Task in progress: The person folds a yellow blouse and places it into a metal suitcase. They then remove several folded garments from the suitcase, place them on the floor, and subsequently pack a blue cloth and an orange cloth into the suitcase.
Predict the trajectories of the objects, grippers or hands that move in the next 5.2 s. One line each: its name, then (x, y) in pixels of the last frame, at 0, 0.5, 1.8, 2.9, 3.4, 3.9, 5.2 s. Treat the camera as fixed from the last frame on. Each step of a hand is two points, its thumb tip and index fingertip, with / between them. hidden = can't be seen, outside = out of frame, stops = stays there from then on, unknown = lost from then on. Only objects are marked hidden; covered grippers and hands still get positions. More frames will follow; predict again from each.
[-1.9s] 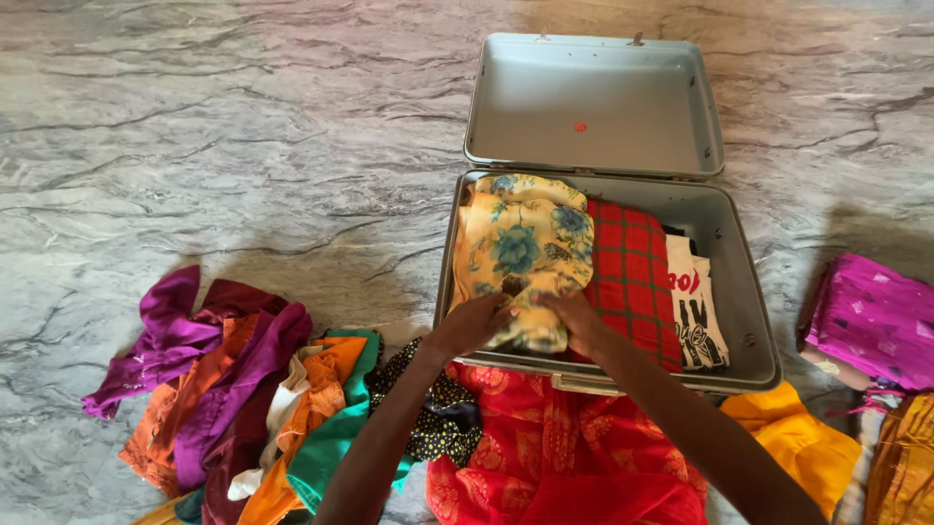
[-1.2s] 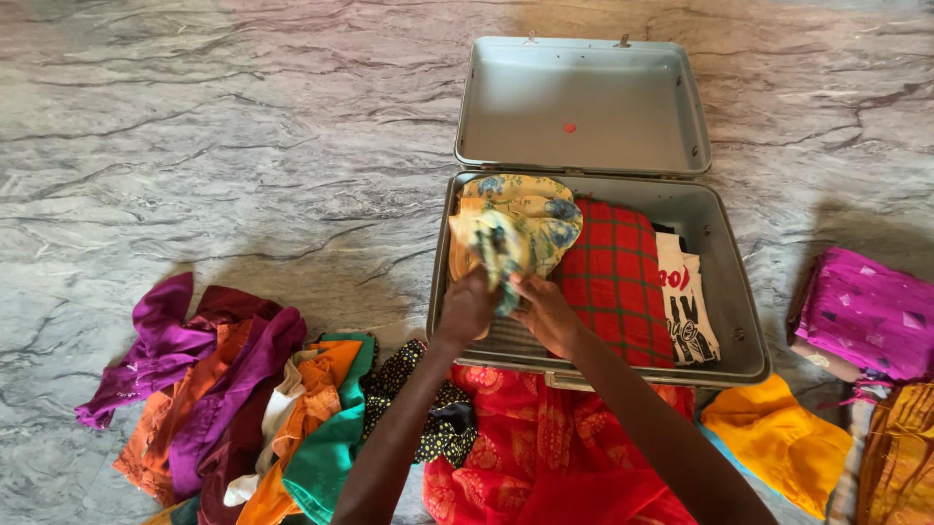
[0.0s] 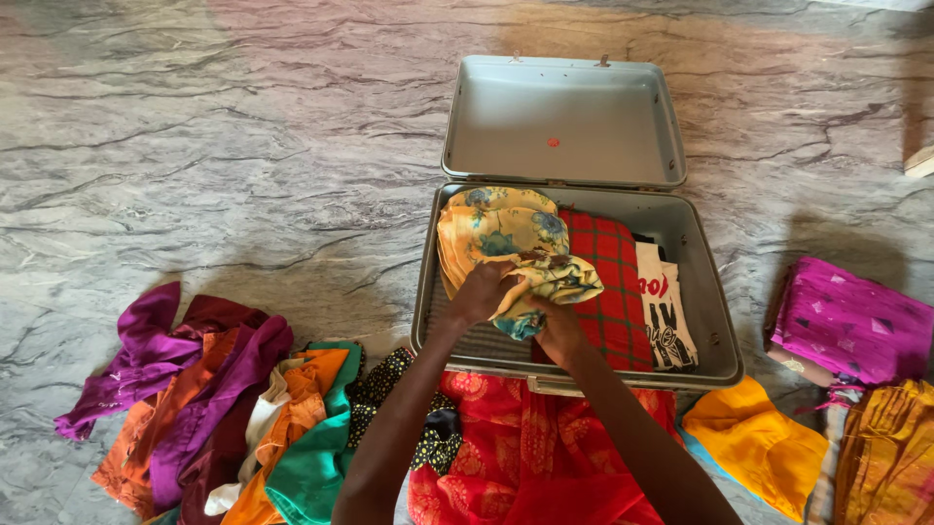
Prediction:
yellow floral cloth: (509, 255) (504, 266) outside outside outside stops
red plaid cloth: (607, 289) (607, 289) (607, 289) (607, 289) (607, 289) (576, 280) outside
left hand: (519, 274)/(516, 267) (547, 350)/(553, 340) (469, 312)/(460, 319) (474, 321)/(465, 324) (483, 340)/(478, 342) (498, 340)/(495, 343) (452, 318)/(447, 321)
right hand: (530, 299)/(531, 282) (545, 284)/(538, 283) outside (888, 455)/outside (851, 404)/(877, 399) (605, 270)/(622, 278) outside

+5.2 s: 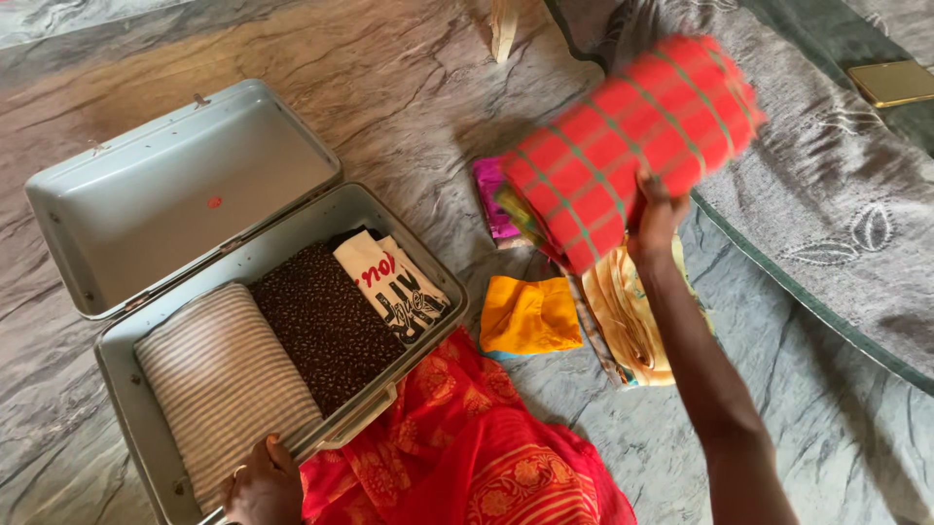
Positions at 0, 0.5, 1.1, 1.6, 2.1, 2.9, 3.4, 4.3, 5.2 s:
red plaid cloth: (630, 150) (651, 273) (606, 286) stops
white striped cloth: (226, 386) (226, 386) (226, 386) (259, 367) (441, 227) (659, 304) (643, 299) stops
gray metal suitcase: (236, 280) (236, 280) (236, 280) (236, 280) (236, 280) (236, 280) (236, 280) (278, 311) (303, 312)
left hand: (270, 437)/(269, 441) (297, 431)/(294, 438) (320, 419)/(317, 420) (316, 417)/(314, 419) (325, 410)/(321, 410) (258, 450)/(260, 444) (294, 438)/(291, 444) (341, 491)/(315, 491) (400, 481)/(391, 471)
right hand: (646, 175)/(668, 161) (612, 298)/(608, 295) (327, 343)/(339, 340) (277, 357)/(300, 345) (450, 217)/(441, 213) (657, 323)/(642, 322) (542, 394)/(550, 373) (460, 394)/(459, 376) (519, 279)/(517, 267)

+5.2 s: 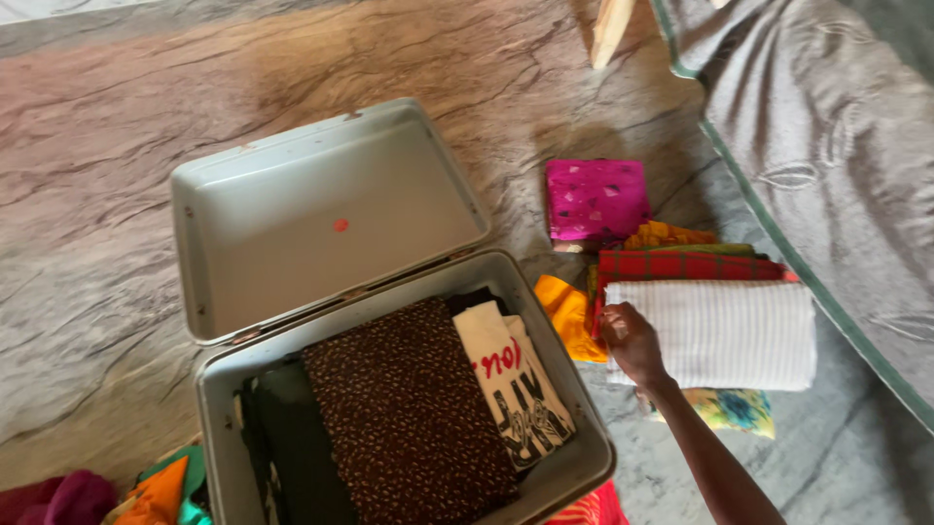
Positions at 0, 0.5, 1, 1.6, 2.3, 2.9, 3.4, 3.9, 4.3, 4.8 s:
yellow blouse: (568, 316) (571, 309) (501, 339) (372, 394) (428, 281) (311, 385) (316, 398) (326, 487) (309, 423) (259, 417)
blue cloth: hidden hidden hidden (340, 420) (204, 463) outside outside outside outside (308, 487)
left hand: (435, 517)/(425, 494) (459, 503)/(451, 465) (440, 476)/(441, 445) (378, 436)/(356, 411) (183, 492)/(215, 451) outside outside/(115, 520) outside outside (305, 501)/(307, 473)
right hand: (603, 332)/(604, 318) (577, 319)/(583, 298) unknown

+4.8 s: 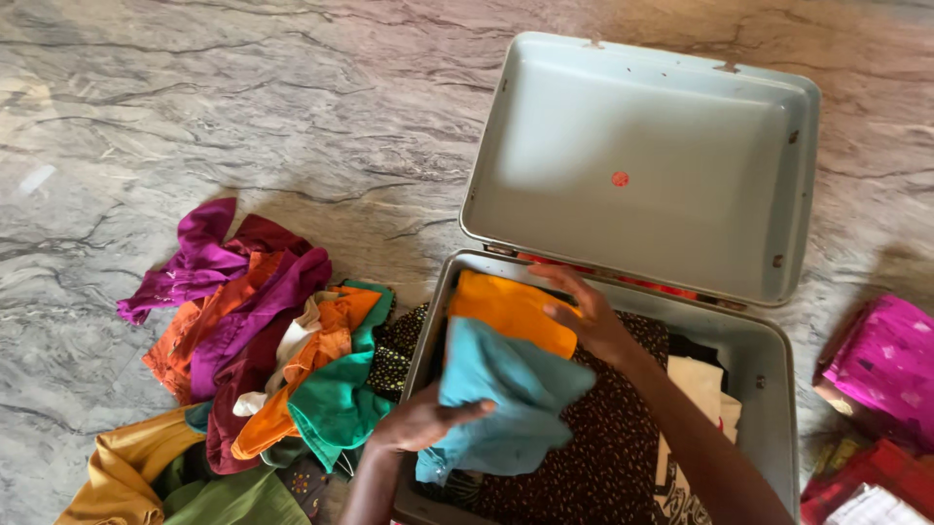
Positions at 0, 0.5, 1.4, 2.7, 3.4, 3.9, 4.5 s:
blue cloth: (501, 401) (581, 447) (592, 350) (605, 338) (590, 357) (580, 429) (608, 358)
left hand: (486, 406)/(487, 379) (547, 444)/(551, 432) (542, 392)/(576, 371) (562, 352)/(580, 329) (591, 368)/(584, 365) (595, 405)/(582, 388) (573, 317)/(554, 290)
right hand: (548, 315)/(534, 280) (620, 442)/(624, 417) (632, 345)/(664, 327) (585, 389)/(592, 343) (574, 416)/(579, 387) (608, 412)/(602, 377) (640, 345)/(654, 331)

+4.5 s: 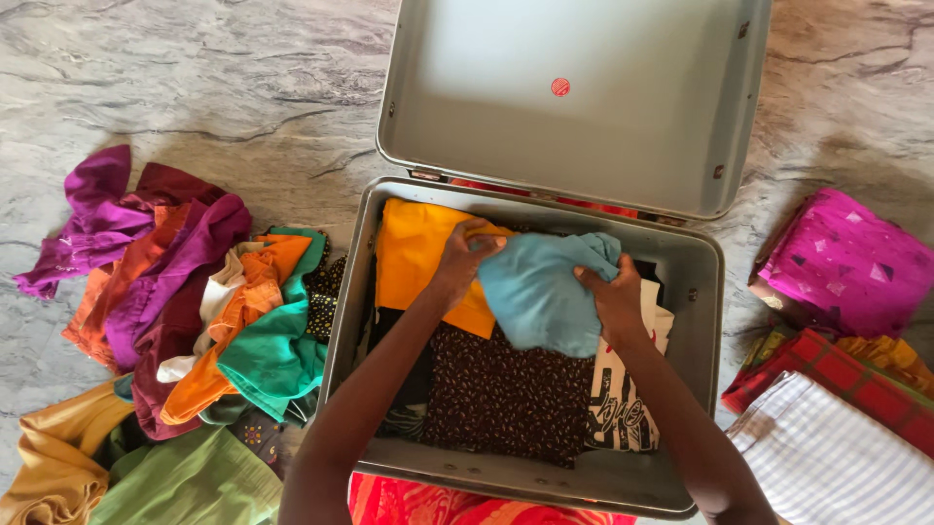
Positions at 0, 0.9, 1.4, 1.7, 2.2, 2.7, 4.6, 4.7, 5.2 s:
orange blouse: (244, 311) (244, 311) (244, 311) (244, 311) (244, 311) (244, 311) (244, 311) (244, 311) (207, 307)
left hand: (508, 250)/(491, 224) (494, 260)/(465, 222) (537, 298)/(530, 258) (537, 300)/(533, 259) (518, 268)/(500, 242) (493, 236)/(487, 244) (315, 231)/(301, 218) (256, 251)/(232, 246) (163, 301)/(165, 312)
right hand: (576, 272)/(590, 257) (595, 278)/(621, 264) (538, 314)/(541, 271) (542, 310)/(545, 270) (581, 267)/(598, 256) (603, 265)/(615, 283) (538, 302)/(547, 259) (536, 302)/(546, 259) (563, 275)/(571, 239)

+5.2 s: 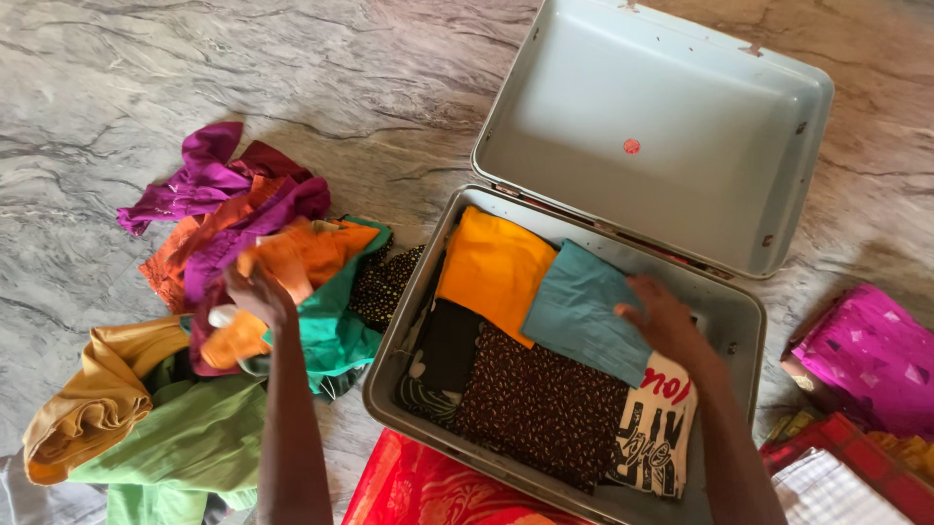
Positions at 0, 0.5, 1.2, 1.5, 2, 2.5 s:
orange blouse: (289, 270) (441, 176) (609, 253) (576, 335) (684, 317) (612, 237)
left hand: (256, 255)/(255, 265) (379, 128)/(379, 145) (497, 160)/(503, 161) (663, 271)/(649, 270) (537, 205)/(549, 191) (442, 102)/(444, 80)
right hand: (619, 310)/(631, 279) (662, 318)/(678, 264) (836, 305)/(868, 316) (685, 349)/(696, 319) (852, 332)/(849, 339) (780, 296)/(820, 285)

